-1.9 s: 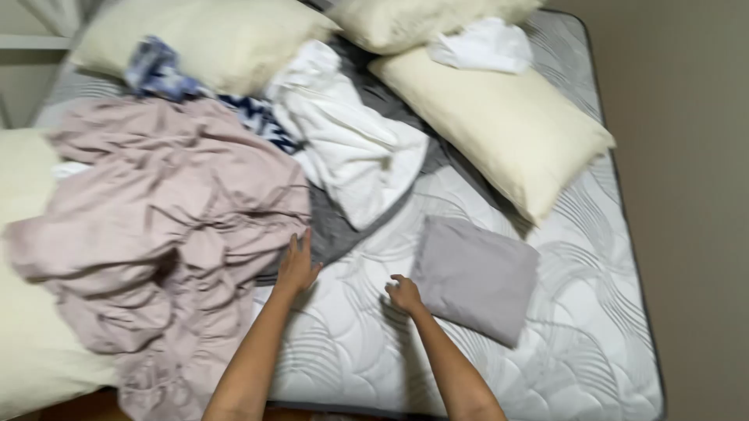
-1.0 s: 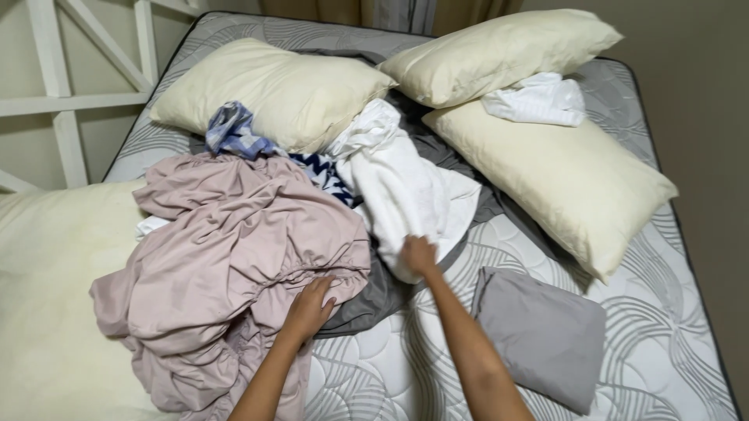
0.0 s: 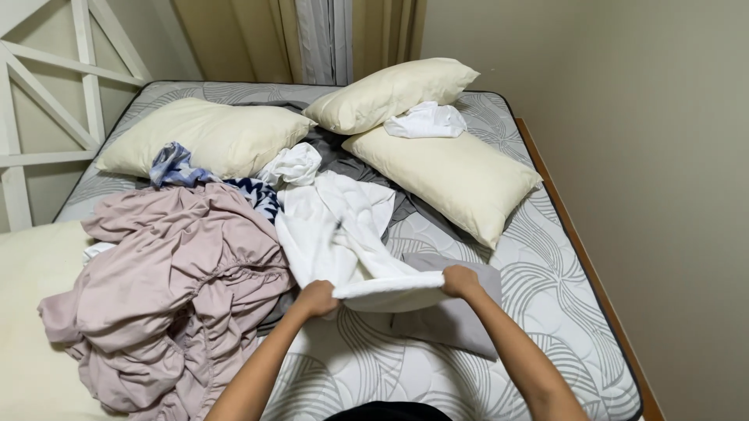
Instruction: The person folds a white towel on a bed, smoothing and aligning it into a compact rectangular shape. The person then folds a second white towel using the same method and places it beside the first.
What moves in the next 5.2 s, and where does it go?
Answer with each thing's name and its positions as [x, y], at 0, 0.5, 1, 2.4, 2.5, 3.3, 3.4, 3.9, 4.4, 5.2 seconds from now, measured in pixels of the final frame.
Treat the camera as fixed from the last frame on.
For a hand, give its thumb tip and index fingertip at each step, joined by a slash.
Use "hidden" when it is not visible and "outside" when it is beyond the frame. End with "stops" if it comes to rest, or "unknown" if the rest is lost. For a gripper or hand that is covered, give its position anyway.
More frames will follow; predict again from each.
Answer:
white bath towel: [349, 251] [348, 259] [391, 131] [385, 229] [384, 229] [384, 235] [386, 234] [365, 244] [362, 238] [395, 224]
left hand: [337, 301]/[333, 297] [277, 290]/[278, 288] [255, 120]/[231, 121] [374, 275]/[366, 256] [373, 275]/[368, 252] [369, 255]/[372, 252] [357, 244]/[362, 239] [251, 218]/[259, 211] [363, 296]/[363, 289] [296, 230]/[287, 209]
right hand: [444, 287]/[447, 280] [450, 276]/[444, 259] [557, 94]/[574, 102] [432, 257]/[422, 251] [436, 260]/[428, 253] [379, 257]/[375, 250] [379, 268]/[382, 258] [428, 284]/[435, 280] [394, 293]/[379, 285] [515, 183]/[509, 182]

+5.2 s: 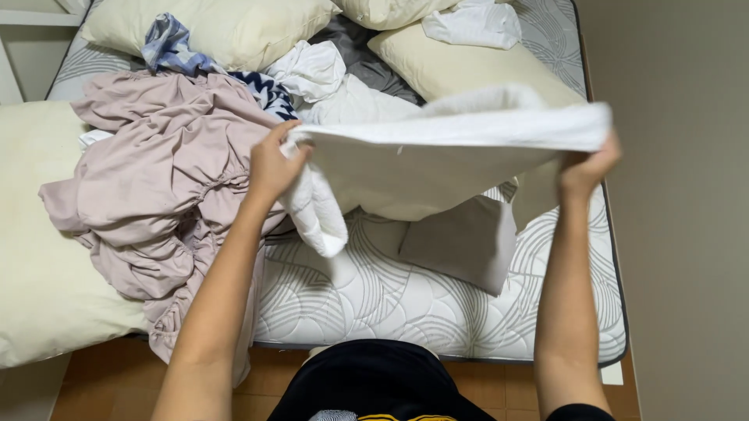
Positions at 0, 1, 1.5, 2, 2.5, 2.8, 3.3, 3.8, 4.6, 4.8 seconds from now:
white bath towel: [427, 158] [411, 217] [496, 264] [524, 260] [605, 276] [647, 285] [660, 275] [700, 257] [660, 162] [674, 133]
left hand: [308, 149]/[298, 122] [443, 288]/[439, 282] [556, 331]/[548, 324] [610, 306]/[598, 304] outside outside outside outside [633, 264]/[603, 253] [582, 250]/[569, 249]
right hand: [589, 124]/[580, 121] [483, 286]/[484, 268] [649, 287]/[638, 277] [707, 273]/[679, 264] outside outside outside [743, 216]/[732, 207] outside outside

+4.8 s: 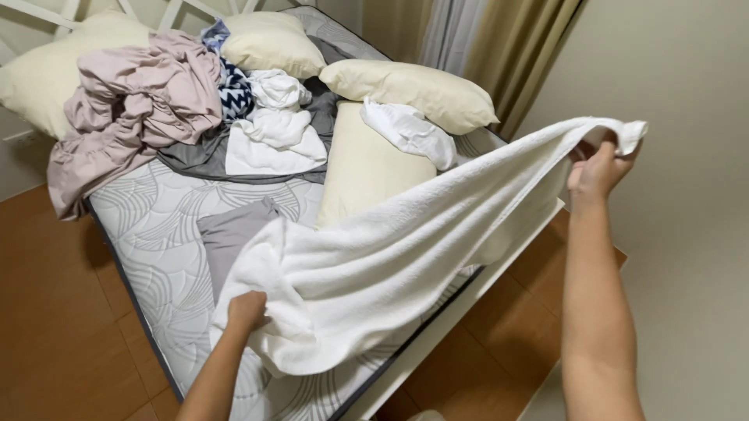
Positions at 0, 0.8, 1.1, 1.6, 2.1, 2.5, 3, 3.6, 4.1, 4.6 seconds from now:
white bath towel: [380, 255] [444, 140] [419, 173] [425, 170] [438, 159] [440, 164] [450, 162] [455, 156] [483, 131] [485, 125]
left hand: [270, 318]/[260, 305] [223, 121]/[246, 143] [348, 147]/[348, 158] [425, 191]/[406, 175] [443, 155]/[430, 156] [421, 193]/[415, 188] [393, 190]/[391, 178] [440, 139]/[441, 127] [383, 189]/[380, 181] [381, 186]/[381, 180]
right hand: [599, 140]/[623, 123] outside [469, 123]/[471, 118] [488, 145]/[491, 131] [497, 98]/[499, 89] [442, 122]/[434, 106] [435, 99]/[427, 92] [443, 119]/[435, 123] [505, 11]/[510, 5] [538, 19]/[544, 15]

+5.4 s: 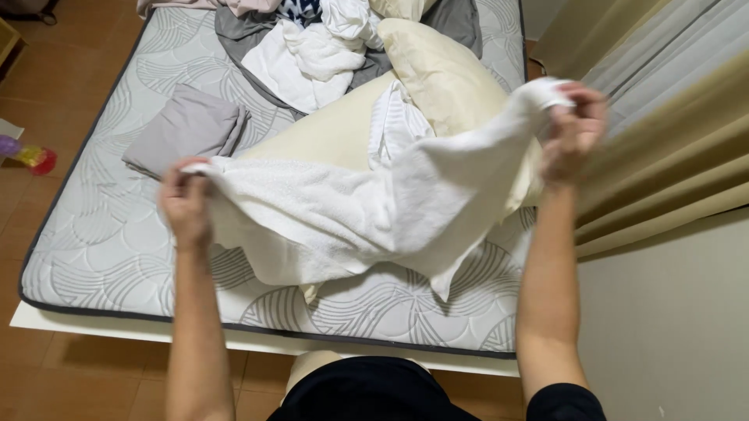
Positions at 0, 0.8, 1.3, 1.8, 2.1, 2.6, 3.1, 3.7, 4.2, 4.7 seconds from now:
white bath towel: [369, 216] [316, 229] [313, 220] [249, 179] [221, 196] [242, 214] [229, 210] [153, 208] [368, 353] [483, 374]
left hand: [203, 176]/[201, 164] [352, 202]/[369, 173] [276, 167]/[278, 147] outside [1, 191]/outside [55, 255]/[40, 251] [25, 241]/[10, 234] outside outside [278, 396]/[267, 393]
right hand: [561, 109]/[574, 96] [369, 201]/[374, 162] [382, 231]/[385, 223] [450, 149]/[450, 137] [404, 186]/[409, 184] [387, 188]/[391, 182] [383, 208]/[378, 210] [516, 16]/[499, 20] [665, 145]/[649, 152] [679, 229]/[666, 237]

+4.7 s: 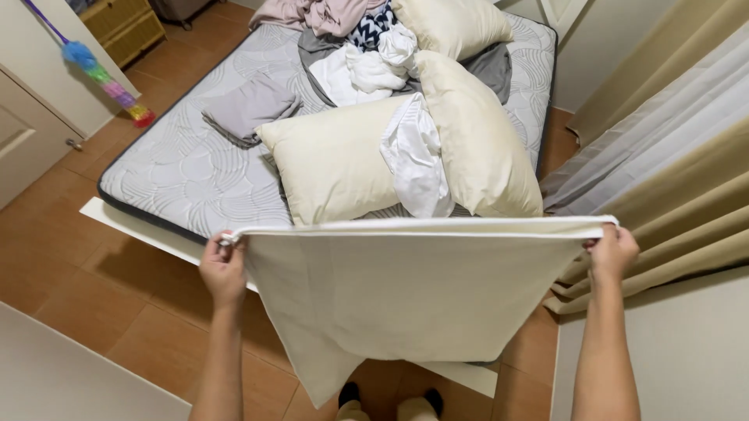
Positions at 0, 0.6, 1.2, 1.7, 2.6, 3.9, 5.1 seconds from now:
white bath towel: [404, 287] [572, 310] [671, 223] [685, 145] outside outside outside
left hand: [239, 239]/[231, 233] [377, 284]/[372, 289] [518, 201]/[506, 203] [565, 136]/[552, 140] outside [504, 49]/[501, 55] [545, 3]/outside
right hand: [610, 220]/[599, 227] outside outside outside outside outside [533, 10]/[526, 19]

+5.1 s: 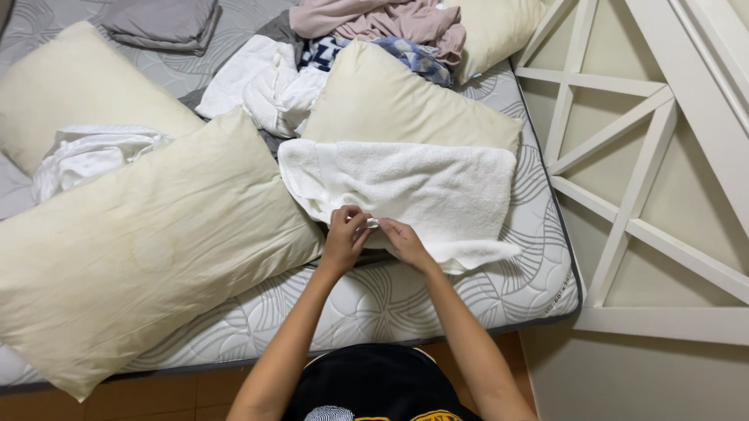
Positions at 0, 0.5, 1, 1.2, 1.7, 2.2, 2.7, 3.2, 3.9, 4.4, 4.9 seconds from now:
left hand: [372, 231]/[369, 218] [376, 228]/[365, 227] [373, 220]/[368, 226] [374, 218]/[367, 221] [393, 231]/[385, 227] [322, 169]/[323, 177] [205, 180]/[212, 193] [200, 180]/[215, 196] [401, 148]/[386, 155] [422, 162]/[410, 153] [410, 142]/[395, 148]
right hand: [382, 223]/[371, 223] [387, 226]/[378, 225] [386, 234]/[381, 223] [383, 245]/[381, 227] [391, 251]/[402, 239] [400, 253]/[406, 246] [570, 264]/[581, 248] [567, 241]/[562, 243] [404, 156]/[399, 148] [411, 157]/[421, 153] [406, 211]/[412, 200]

